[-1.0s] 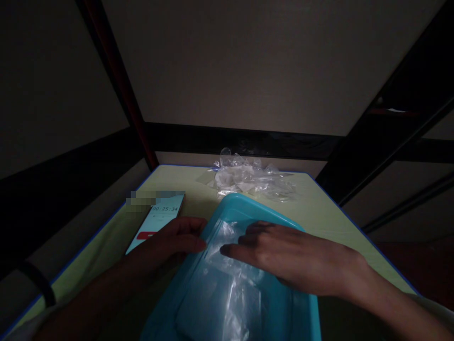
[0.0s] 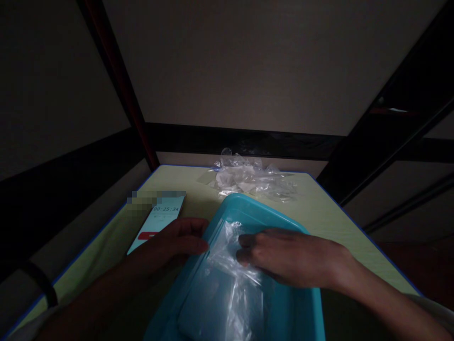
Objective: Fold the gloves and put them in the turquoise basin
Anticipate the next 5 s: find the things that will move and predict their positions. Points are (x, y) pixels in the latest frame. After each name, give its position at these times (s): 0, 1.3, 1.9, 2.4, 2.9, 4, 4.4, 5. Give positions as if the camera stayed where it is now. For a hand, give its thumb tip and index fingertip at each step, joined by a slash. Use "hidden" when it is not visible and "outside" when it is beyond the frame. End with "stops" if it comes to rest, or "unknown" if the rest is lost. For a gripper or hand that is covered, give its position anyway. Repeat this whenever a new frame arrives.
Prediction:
left hand: (213, 250)/(212, 246) (215, 249)/(211, 247) (216, 246)/(214, 244) (216, 246)/(215, 244) (216, 247)/(215, 247) (216, 247)/(214, 246) (215, 245)/(216, 244) (212, 238)/(213, 237)
right hand: (256, 263)/(251, 270) (278, 278)/(269, 309) (287, 278)/(240, 308) (274, 283)/(233, 296) (267, 285)/(232, 300) (271, 263)/(266, 282) (262, 245)/(245, 263) (256, 213)/(237, 216)

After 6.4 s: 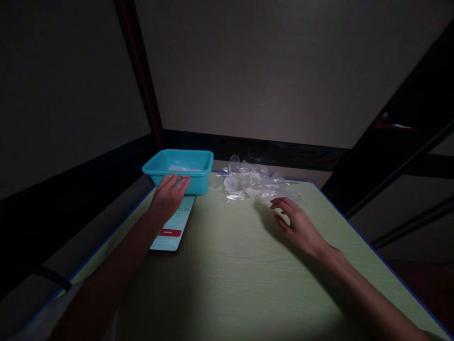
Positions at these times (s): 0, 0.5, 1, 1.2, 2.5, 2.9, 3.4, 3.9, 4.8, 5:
clear plastic glove: hidden hidden (274, 189) (272, 190) (247, 216) (244, 222) (264, 258) (259, 258) (243, 249) (247, 249)
right hand: (278, 217)/(269, 211) (278, 214)/(270, 208) (283, 201)/(283, 187) (281, 202)/(280, 185) (277, 245)/(260, 238) (259, 250)/(255, 258) (275, 226)/(273, 238) (275, 268)/(280, 254) unknown

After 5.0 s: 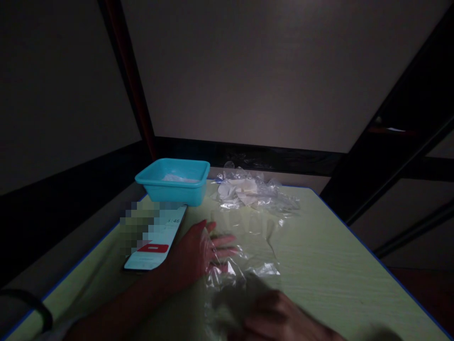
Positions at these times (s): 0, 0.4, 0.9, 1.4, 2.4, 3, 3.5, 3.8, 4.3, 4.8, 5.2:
clear plastic glove: (240, 265) (241, 278) (244, 278) (255, 286) (262, 281) (262, 283) (263, 283) (262, 284) (260, 284) (256, 268) (260, 267)
left hand: (210, 222)/(220, 225) (206, 232)/(193, 200) (237, 301)/(246, 256) outside/(269, 303) (230, 309)/(244, 259) (229, 276)/(234, 247) (225, 263)/(230, 250) (222, 261)/(230, 239) (219, 258)/(228, 234) (214, 246)/(221, 223) (228, 281)/(242, 284)
right hand: (231, 335)/(234, 335) (237, 291)/(234, 247) (240, 292)/(238, 240) (260, 251)/(254, 223) (252, 260)/(244, 232) (247, 241)/(243, 222) (252, 238)/(242, 229) (258, 230)/(255, 231) (257, 238)/(245, 235) (270, 247)/(261, 244) (304, 340)/(290, 335)

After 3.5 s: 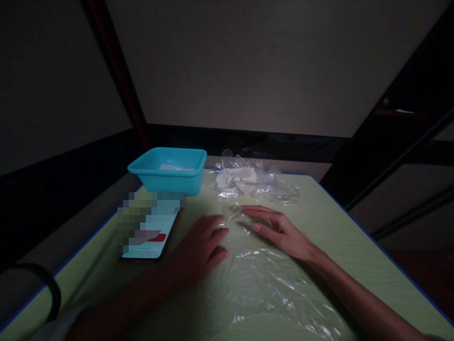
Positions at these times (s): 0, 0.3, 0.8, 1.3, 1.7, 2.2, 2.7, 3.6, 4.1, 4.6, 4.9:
clear plastic glove: (261, 268) (260, 269) (259, 269) (254, 254) (259, 254) (257, 250) (257, 250) (253, 247) (254, 248) (249, 247) (248, 248)
left hand: (223, 250)/(229, 238) (220, 248)/(228, 227) (217, 246)/(226, 223) (212, 234)/(219, 212) (226, 268)/(240, 270) (232, 287)/(251, 285) (231, 288)/(256, 281) (240, 316)/(269, 295) (239, 287)/(253, 283) (238, 290)/(251, 290) (239, 290)/(250, 292)
right hand: (250, 226)/(240, 217) (256, 217)/(254, 218) (255, 225)/(244, 223) (268, 234)/(259, 232) (301, 320)/(288, 315) (306, 302)/(268, 305) (288, 267)/(274, 274) (266, 252)/(253, 249) (250, 256)/(243, 250) (253, 246)/(241, 229) (263, 230)/(252, 213)

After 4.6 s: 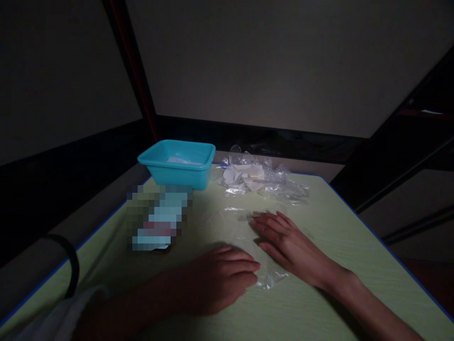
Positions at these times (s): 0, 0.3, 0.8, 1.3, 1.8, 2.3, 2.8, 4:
clear plastic glove: (257, 245) (255, 246) (254, 249) (254, 250) (253, 251) (253, 250) (252, 250) (266, 266)
left hand: (245, 287)/(257, 288) (245, 287)/(257, 289) (211, 220)/(221, 211) (219, 233)/(229, 220) (216, 229)/(225, 221) (212, 225)/(222, 218) (206, 220)/(213, 214) (267, 340)/(285, 339)
right hand: (260, 244)/(248, 226) (272, 229)/(260, 211) (276, 225)/(265, 223) (263, 243)/(256, 229) (269, 236)/(264, 232) (241, 249)/(238, 217) (266, 234)/(261, 212) (268, 244)/(241, 225)

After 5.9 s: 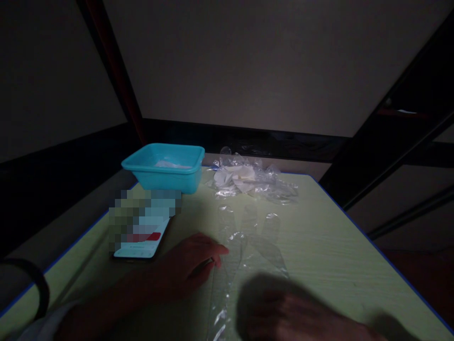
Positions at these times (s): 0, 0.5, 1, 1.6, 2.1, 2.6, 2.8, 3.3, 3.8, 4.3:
clear plastic glove: (250, 270) (250, 272) (249, 271) (250, 267) (255, 270) (254, 272) (254, 271) (254, 272) (253, 240) (250, 239)
left hand: (209, 260)/(229, 258) (204, 270)/(230, 260) (203, 268)/(231, 261) (224, 280)/(230, 274) (226, 270)/(225, 278) (224, 267)/(223, 275) (224, 268)/(224, 277) (225, 267)/(230, 278) (228, 249)/(226, 258) (227, 242)/(224, 218)

